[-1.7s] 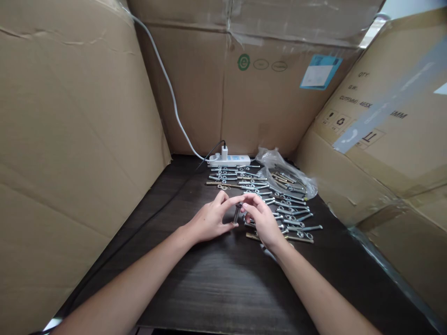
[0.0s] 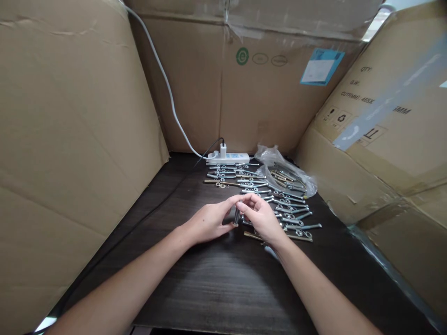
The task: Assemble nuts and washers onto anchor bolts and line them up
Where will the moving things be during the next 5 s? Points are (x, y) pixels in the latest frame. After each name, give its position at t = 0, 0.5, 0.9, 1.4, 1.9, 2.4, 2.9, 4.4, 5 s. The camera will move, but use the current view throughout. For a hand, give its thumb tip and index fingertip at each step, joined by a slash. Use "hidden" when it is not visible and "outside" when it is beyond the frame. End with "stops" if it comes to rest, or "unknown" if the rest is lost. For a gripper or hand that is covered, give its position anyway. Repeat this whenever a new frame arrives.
silver anchor bolt: (237, 215) (238, 204) (238, 203) (283, 174) (286, 177) hidden hidden hidden hidden
brass-colored anchor bolt: (218, 182) (218, 182) (218, 182) (218, 182) (218, 182) (215, 182) (213, 183) (224, 203) (226, 197)
left hand: (234, 226)/(245, 197) (233, 211)/(229, 220) (234, 213)/(230, 220) (228, 206)/(232, 212) (220, 201)/(223, 207) (200, 195)/(207, 181) (203, 196)/(210, 182) (228, 215)/(237, 194) (229, 214)/(230, 185)
right hand: (238, 204)/(239, 205) (245, 198)/(243, 193) (244, 197)/(242, 195) (275, 177)/(274, 173) (287, 178)/(283, 177) (234, 184)/(231, 185) (226, 186)/(225, 186) (225, 208)/(227, 215) (226, 206)/(231, 216)

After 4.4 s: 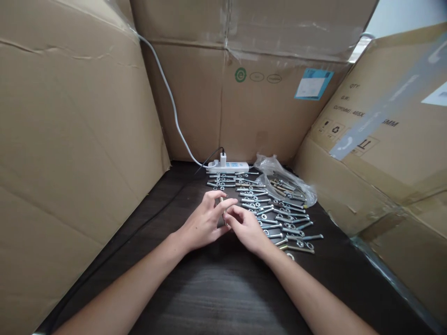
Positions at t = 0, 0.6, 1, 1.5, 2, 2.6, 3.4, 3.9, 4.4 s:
brass-colored anchor bolt: (224, 210) (226, 205) (225, 206) (213, 199) (213, 200) (213, 201) (212, 200) (213, 203) (214, 204)
left hand: (228, 223)/(237, 202) (228, 222)/(230, 193) (227, 223)/(229, 194) (217, 212)/(212, 186) (218, 215)/(214, 190) (217, 214)/(214, 192) (217, 214)/(213, 190) (216, 215)/(215, 193) (218, 217)/(216, 192)
right hand: (225, 216)/(227, 223) (226, 214)/(231, 224) (225, 215)/(230, 225) (230, 199)/(227, 197) (223, 196)/(222, 194) (219, 197)/(217, 196) (226, 193)/(226, 194) (223, 199)/(226, 198) (222, 195)/(224, 196)

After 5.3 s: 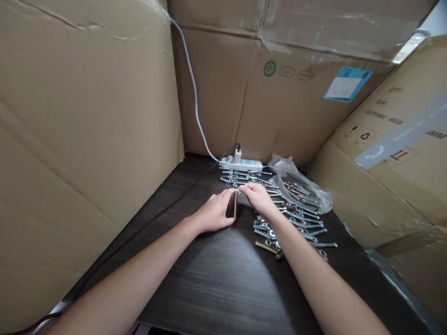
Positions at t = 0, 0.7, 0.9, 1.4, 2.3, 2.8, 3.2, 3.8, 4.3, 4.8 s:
small lock washer: (242, 194) (242, 194) (242, 194) (242, 194) (242, 194) (242, 194) (245, 196) (248, 198) (251, 200) (257, 192)
left hand: (234, 219)/(241, 193) (233, 216)/(242, 191) (234, 216)/(242, 190) (236, 214)/(246, 191) (236, 216)/(244, 191) (237, 213)/(233, 188) (239, 220)/(238, 193) (241, 224)/(242, 197) (241, 224)/(242, 197) (242, 220)/(243, 191)
right hand: (240, 187)/(238, 195) (240, 185)/(243, 194) (239, 185)/(245, 194) (243, 184)/(247, 191) (237, 192)/(239, 199) (245, 194)/(243, 194) (242, 197)/(241, 196) (246, 198)/(245, 195) (247, 199)/(244, 196) (241, 186)/(242, 187)

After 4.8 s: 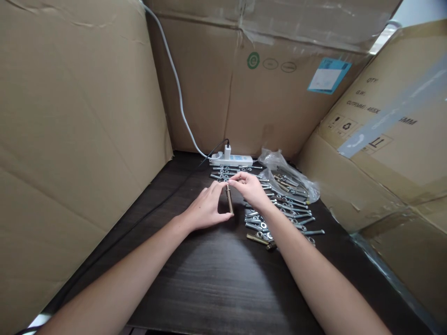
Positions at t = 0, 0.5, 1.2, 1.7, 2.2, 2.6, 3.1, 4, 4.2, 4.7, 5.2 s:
brass-colored anchor bolt: (229, 199) (227, 196) (228, 193) (230, 193) (228, 195) (226, 193) (233, 204) (234, 201) (234, 200) (236, 201) (234, 207)
left hand: (232, 215)/(232, 186) (231, 210)/(229, 181) (230, 207)/(230, 178) (229, 208)/(231, 184) (232, 208)/(228, 177) (230, 207)/(227, 177) (233, 219)/(237, 189) stops
right hand: (229, 181)/(231, 183) (228, 181)/(227, 180) (230, 178)/(226, 182) (231, 177)/(232, 181) (228, 181)/(225, 182) (232, 178)/(225, 182) (241, 172)/(233, 176) (235, 175)/(226, 180) (236, 174)/(226, 179) (232, 174)/(221, 183) (229, 177)/(222, 181)

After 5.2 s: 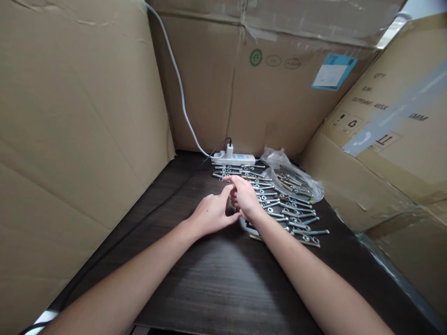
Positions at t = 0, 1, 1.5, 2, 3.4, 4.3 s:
brass-colored anchor bolt: (237, 206) (237, 209) (229, 193) (233, 194) (235, 202) (244, 205)
left hand: (240, 215)/(237, 190) (237, 221)/(241, 191) (230, 205)/(230, 179) (236, 209)/(232, 183) (228, 191)/(222, 205) (234, 203)/(234, 208)

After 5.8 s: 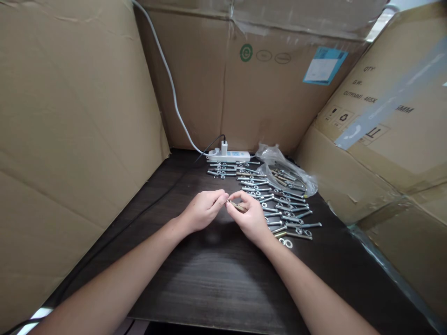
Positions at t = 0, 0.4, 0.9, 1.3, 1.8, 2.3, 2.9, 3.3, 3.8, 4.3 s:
left hand: (228, 196)/(219, 209) (229, 198)/(227, 205) (227, 197)/(217, 209) (226, 190)/(217, 202) (227, 195)/(220, 196) (227, 190)/(223, 196) (229, 192)/(225, 199) (229, 194)/(224, 204) (228, 201)/(235, 198) (228, 196)/(220, 208)
right hand: (226, 205)/(230, 206) (228, 203)/(230, 202) (223, 208)/(225, 202) (225, 205)/(225, 197) (224, 207)/(226, 202) (226, 203)/(229, 200) (227, 204)/(228, 199) (227, 203)/(228, 201) (229, 200)/(230, 201) (228, 201)/(227, 204)

